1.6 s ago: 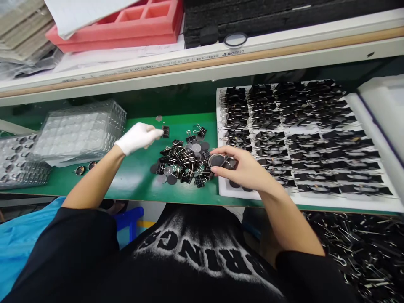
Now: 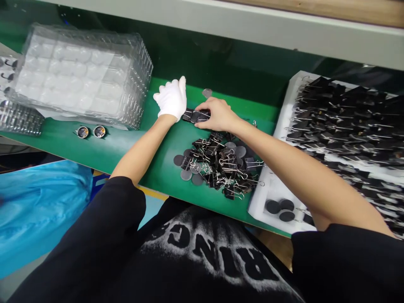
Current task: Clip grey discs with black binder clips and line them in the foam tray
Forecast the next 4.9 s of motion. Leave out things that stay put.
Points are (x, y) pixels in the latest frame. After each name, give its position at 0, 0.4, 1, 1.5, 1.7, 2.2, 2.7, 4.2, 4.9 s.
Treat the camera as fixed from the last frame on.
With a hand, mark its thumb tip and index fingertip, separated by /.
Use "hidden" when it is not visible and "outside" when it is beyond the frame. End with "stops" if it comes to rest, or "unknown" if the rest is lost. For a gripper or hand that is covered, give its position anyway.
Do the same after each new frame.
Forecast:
grey disc on round case: (195, 117) (212, 126) (272, 157) (308, 194) (303, 187) (290, 181) (290, 181) (290, 181) hidden
black binder clip: (187, 115) (187, 112) (261, 153) (298, 186) (293, 181) (281, 177) (281, 177) (281, 177) hidden
black binder clip: (203, 116) (222, 126) (285, 162) (320, 201) (316, 192) (300, 184) (300, 184) (300, 184) hidden
round metal watch case: (100, 131) (100, 131) (100, 131) (100, 131) (100, 131) (100, 131) (100, 131) (98, 130) (137, 139)
left hand: (186, 82)/(180, 86) (180, 79)/(182, 85) (270, 147)/(235, 154) (304, 196)/(277, 184) (295, 193)/(283, 174) (279, 180)/(270, 166) (278, 183)/(266, 170) (107, 134)/(94, 133) (147, 143)/(136, 140)

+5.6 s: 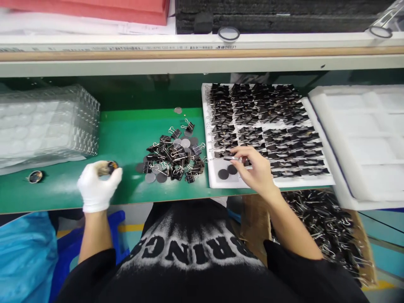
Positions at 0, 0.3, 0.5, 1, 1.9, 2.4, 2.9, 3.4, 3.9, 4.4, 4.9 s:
round metal watch case: (112, 167) (176, 169) (185, 171) (196, 175) (190, 170) (182, 174) (184, 178) (185, 179) (156, 167) (162, 167) (187, 182)
grey disc: (230, 157) (202, 168) (193, 170) (197, 174) (192, 168) (182, 171) (183, 175) (183, 176) (157, 164) (165, 165) (187, 179)
black binder clip: hidden hidden hidden hidden (142, 136) (141, 139) (140, 141) (140, 144) (146, 152) (155, 164) (179, 173)
left hand: (123, 167)/(112, 164) (183, 172)/(175, 162) (192, 172)/(185, 166) (190, 172)/(185, 156) (138, 138)/(141, 138) unknown
right hand: (230, 159)/(231, 159) (204, 171)/(203, 167) (204, 176)/(194, 179) (194, 177)/(193, 171) (187, 168)/(185, 163) (178, 175)/(179, 167) (180, 178)/(179, 172) (181, 179)/(178, 173) (152, 167)/(152, 161) (160, 174)/(160, 170) (189, 180)/(185, 178)

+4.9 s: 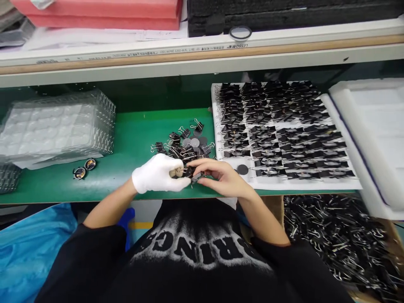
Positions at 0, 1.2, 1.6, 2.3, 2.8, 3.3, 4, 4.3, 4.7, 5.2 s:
round metal watch case: (196, 179) (160, 128) (162, 129) (157, 129) (157, 129) (155, 128) (152, 131) (156, 130) (157, 130) (160, 129)
grey disc: (196, 178) (159, 127) (161, 128) (156, 128) (156, 128) (154, 127) (150, 131) (155, 129) (155, 129) (158, 128)
black binder clip: (187, 172) (149, 133) (151, 132) (152, 131) (151, 131) (151, 130) (145, 133) (149, 132) (151, 132) (154, 130)
left hand: (185, 177)/(173, 176) (139, 107)/(140, 116) (138, 113)/(136, 117) (136, 112)/(137, 119) (145, 110)/(140, 117) (139, 110)/(141, 118) (150, 137)/(145, 127) (153, 136)/(149, 129) (154, 135)/(149, 129) (157, 134)/(152, 127)
right hand: (197, 178)/(194, 176) (158, 129)/(158, 124) (164, 135)/(161, 127) (156, 135)/(156, 127) (155, 136)/(154, 127) (155, 137)/(152, 127) (165, 117)/(165, 121) (147, 101)/(155, 102) (156, 101)/(161, 105) (158, 99)/(162, 106)

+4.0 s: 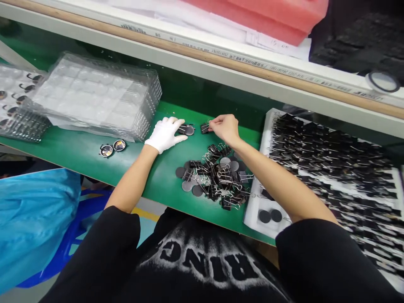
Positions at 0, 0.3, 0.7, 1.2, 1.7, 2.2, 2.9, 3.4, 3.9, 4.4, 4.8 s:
round metal watch case: (189, 130) (194, 131) (195, 131) (199, 131) (198, 129) (269, 182) hidden hidden hidden hidden hidden
grey disc: (189, 130) (194, 130) (195, 130) (198, 130) (198, 129) (275, 183) (284, 206) stops
black binder clip: (182, 130) (186, 130) (188, 130) (192, 130) (191, 129) (265, 182) (275, 203) stops
black binder clip: (205, 128) (203, 130) (204, 131) (206, 131) (204, 129) (286, 184) (291, 208) stops
left hand: (186, 136)/(183, 123) (190, 136)/(187, 126) (191, 136)/(186, 127) (195, 135)/(191, 126) (194, 132)/(190, 129) (254, 182)/(239, 177) (270, 206)/(256, 193) (273, 202)/(268, 187) (284, 196)/(271, 186) (282, 194)/(271, 185) (285, 193)/(278, 185)
right hand: (211, 122)/(210, 126) (202, 99)/(206, 101) (207, 101)/(207, 105) (210, 100)/(208, 106) (209, 93)/(205, 103) (302, 197)/(296, 182) (268, 221)/(262, 213) (279, 229)/(263, 216) stops

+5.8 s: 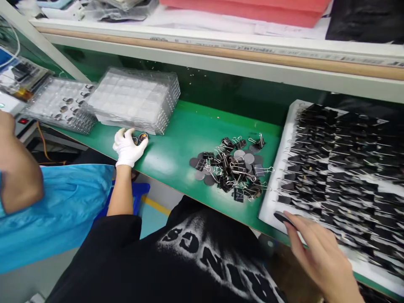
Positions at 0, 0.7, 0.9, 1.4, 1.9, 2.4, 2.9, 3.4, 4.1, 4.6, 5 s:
round metal watch case: (143, 137) (201, 145) (212, 142) (208, 137) (205, 135) (209, 134) (205, 131) (204, 128) (210, 130) (208, 127) (207, 127)
round metal watch case: (135, 141) (161, 143) (169, 144) (189, 146) stops
round metal watch case: (161, 137) (188, 139) hidden hidden hidden hidden hidden hidden hidden hidden hidden
grey disc: (280, 217) (214, 186) (212, 187) (225, 194) stops
grey disc: (287, 221) (250, 167) (241, 155) (224, 130) (205, 133) (208, 132) (205, 129) (203, 127) (209, 128) (208, 125) (208, 125)
black binder clip: hidden hidden hidden hidden hidden (234, 140) (224, 128) (214, 127) (217, 131) (212, 122) (200, 126)
black binder clip: hidden hidden hidden hidden hidden hidden (227, 138) (227, 138) (227, 138) (228, 134) (219, 130)
left hand: (147, 138)/(134, 131) (198, 150)/(195, 144) (200, 149)/(201, 135) (210, 141)/(208, 133) (210, 141)/(204, 132) (209, 139)/(207, 133) (208, 134)/(202, 127) (207, 131)/(197, 127) (215, 134)/(202, 129) (210, 130)/(206, 122) (202, 133)/(207, 120)
right hand: (286, 224)/(282, 209) (220, 194)/(212, 188) (218, 193)/(211, 190) (228, 133)/(222, 133) (220, 132)/(207, 137) (230, 144)/(225, 140) (224, 119)/(228, 125) (213, 96)/(216, 104) (219, 102)/(221, 104) (227, 136)/(220, 136) (223, 124)/(226, 128)

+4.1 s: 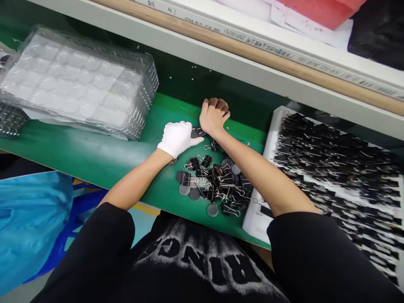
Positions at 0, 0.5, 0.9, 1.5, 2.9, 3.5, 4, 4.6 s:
round metal watch case: (194, 134) (193, 131) (192, 131) (195, 138) (235, 170) (287, 226) (280, 222) (280, 222)
grey disc: (194, 133) (193, 130) (192, 129) (195, 137) (236, 167) (288, 225) (281, 221) (281, 221)
black binder clip: (201, 132) (197, 124) (184, 129) (188, 138) (226, 166) (277, 222) (272, 220) (272, 220)
black binder clip: (214, 146) (215, 142) (205, 135) (206, 137) (246, 170) (303, 234) (288, 224) (288, 224)
left hand: (201, 139)/(185, 132) (195, 135)/(190, 125) (186, 138)/(191, 122) (192, 144)/(189, 133) (232, 173)/(221, 168) (271, 225)/(257, 209) (263, 220)/(248, 211) (254, 217)/(248, 209)
right hand: (205, 101)/(206, 102) (214, 145)/(207, 144) (209, 129)/(213, 134) (206, 103)/(206, 102) (248, 181)/(247, 168) (289, 236)/(311, 236) (283, 232)/(294, 229) (230, 218)/(238, 214)

